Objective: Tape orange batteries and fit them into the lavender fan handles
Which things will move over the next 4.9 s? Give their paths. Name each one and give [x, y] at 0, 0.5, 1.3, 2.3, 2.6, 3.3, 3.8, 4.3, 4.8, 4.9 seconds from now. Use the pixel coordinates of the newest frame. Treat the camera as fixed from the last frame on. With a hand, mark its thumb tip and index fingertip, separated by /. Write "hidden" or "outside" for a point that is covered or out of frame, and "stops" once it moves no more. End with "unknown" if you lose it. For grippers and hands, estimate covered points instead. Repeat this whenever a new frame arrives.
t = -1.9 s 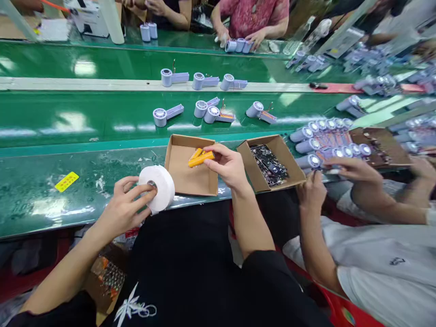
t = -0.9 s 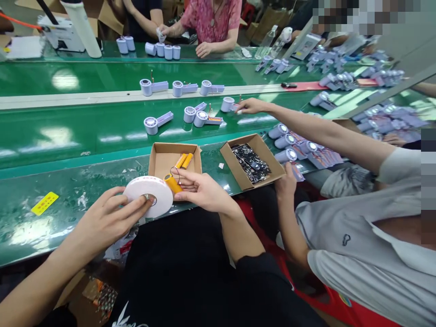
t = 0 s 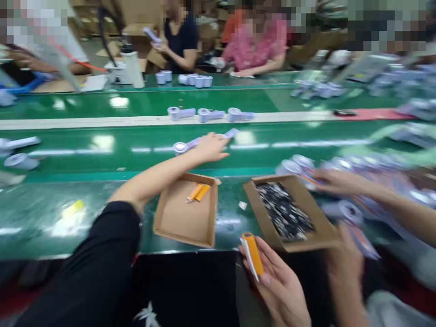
white tape roll: [126, 217] [127, 221] [127, 221] [127, 221] [127, 221] [127, 221] [121, 217] [127, 223] [126, 215] [134, 213]
orange battery: [252, 255] [276, 238] [191, 149] [189, 152] [193, 154] [210, 155] [222, 156] stops
lavender handheld fan: [185, 146] [215, 148] [164, 158] [171, 158] [172, 158] [175, 158] [171, 170] stops
left hand: [228, 156]/[228, 143] [199, 154]/[206, 152] [162, 157]/[161, 158] [172, 153]/[175, 154] [175, 152]/[177, 155] [180, 149]/[182, 151] [115, 237]/[125, 221] [110, 244]/[116, 240] [117, 236]/[120, 230] [122, 235]/[128, 231]
right hand: [259, 269]/[257, 239] [260, 250]/[267, 227] [168, 141]/[174, 131] [172, 153]/[174, 147] [180, 156]/[180, 149] [179, 164]/[181, 160] [213, 240]/[209, 245] [112, 291]/[121, 283] [210, 200]/[207, 198] [204, 196]/[204, 196]

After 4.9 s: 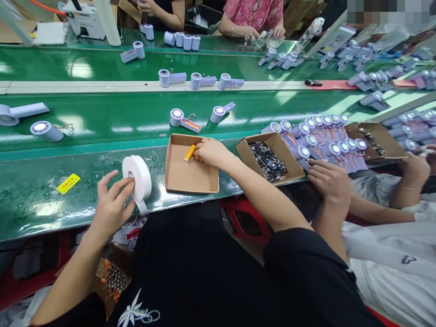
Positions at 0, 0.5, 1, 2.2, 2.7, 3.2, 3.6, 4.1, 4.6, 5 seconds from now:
white tape roll: [136, 177] [155, 184] [164, 186] hidden hidden hidden [106, 182] stops
orange battery: [198, 156] [193, 174] [193, 173] [367, 119] [289, 195] [263, 202] [195, 103] [175, 119] [188, 121] [189, 121]
lavender handheld fan: [221, 112] [221, 112] [221, 112] [221, 112] [221, 112] [210, 115] [171, 124] [178, 125] [182, 123] [181, 119]
left hand: [131, 193]/[139, 185] [139, 197]/[159, 188] [156, 196]/[169, 189] unknown
right hand: [199, 156]/[198, 157] [188, 183]/[178, 161] [189, 177]/[187, 162] [340, 127]/[376, 107] [278, 204]/[283, 197] [261, 206]/[262, 201] [190, 115]/[191, 99] [176, 125]/[174, 121] [189, 119]/[184, 120] [183, 125]/[183, 122]

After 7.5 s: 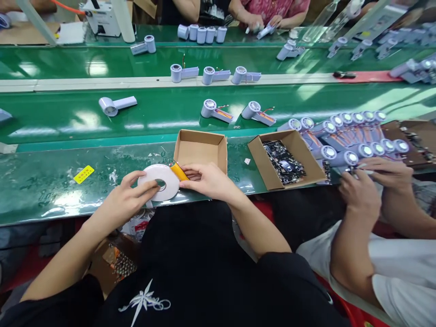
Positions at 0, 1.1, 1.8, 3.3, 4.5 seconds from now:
white tape roll: [159, 183] [135, 172] [135, 177] stops
orange battery: [179, 173] [208, 174] [208, 188] [187, 100] [171, 106]
lavender handheld fan: [115, 105] [115, 105] [115, 105] [151, 107] [152, 102]
left hand: [143, 190]/[157, 188] [166, 180]/[169, 170] [209, 189]/[207, 185] [150, 117]/[153, 118] [165, 109]/[167, 110]
right hand: [177, 185]/[172, 171] [205, 180]/[207, 172] [210, 190]/[208, 185] [184, 110]/[188, 97] [175, 115]/[171, 107]

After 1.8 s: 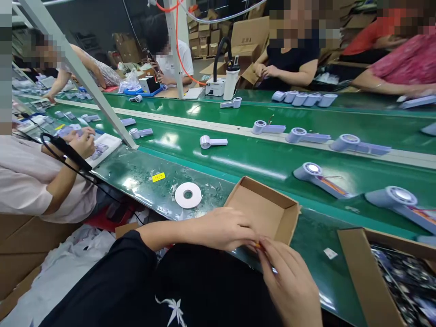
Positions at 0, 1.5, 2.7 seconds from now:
orange battery: [256, 244] [265, 155] [245, 152]
lavender handheld fan: [211, 142] [230, 153] [235, 151]
left hand: [257, 245]/[255, 241] [223, 154]/[224, 155] [239, 152]/[239, 153]
right hand: [257, 248]/[257, 240] [259, 164]/[267, 154] [246, 160]/[245, 152]

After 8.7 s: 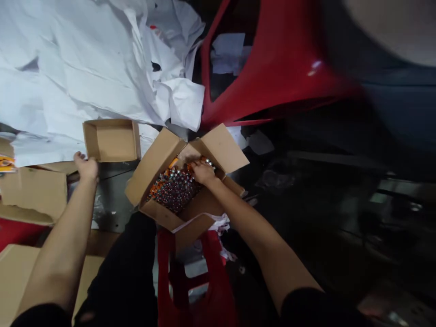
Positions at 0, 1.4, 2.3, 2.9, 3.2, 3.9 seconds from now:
small bunch of orange batteries: [198, 166] [105, 140] stops
right hand: [192, 172]/[190, 165] [180, 163]/[181, 157] [204, 170]/[217, 172] [208, 165]/[214, 168] unknown

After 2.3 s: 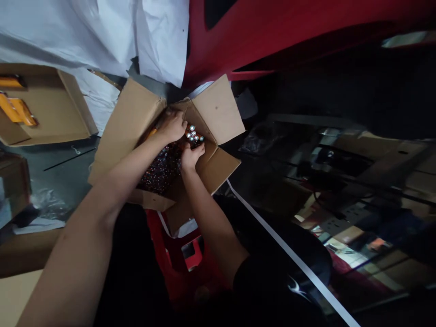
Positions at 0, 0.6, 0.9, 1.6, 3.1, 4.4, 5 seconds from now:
large bunch of orange batteries: [191, 134] [190, 134] [190, 133] [187, 130] [179, 128] [31, 104] [31, 104]
left hand: [184, 125]/[182, 121] [189, 128]/[191, 126] [188, 127]/[192, 129] unknown

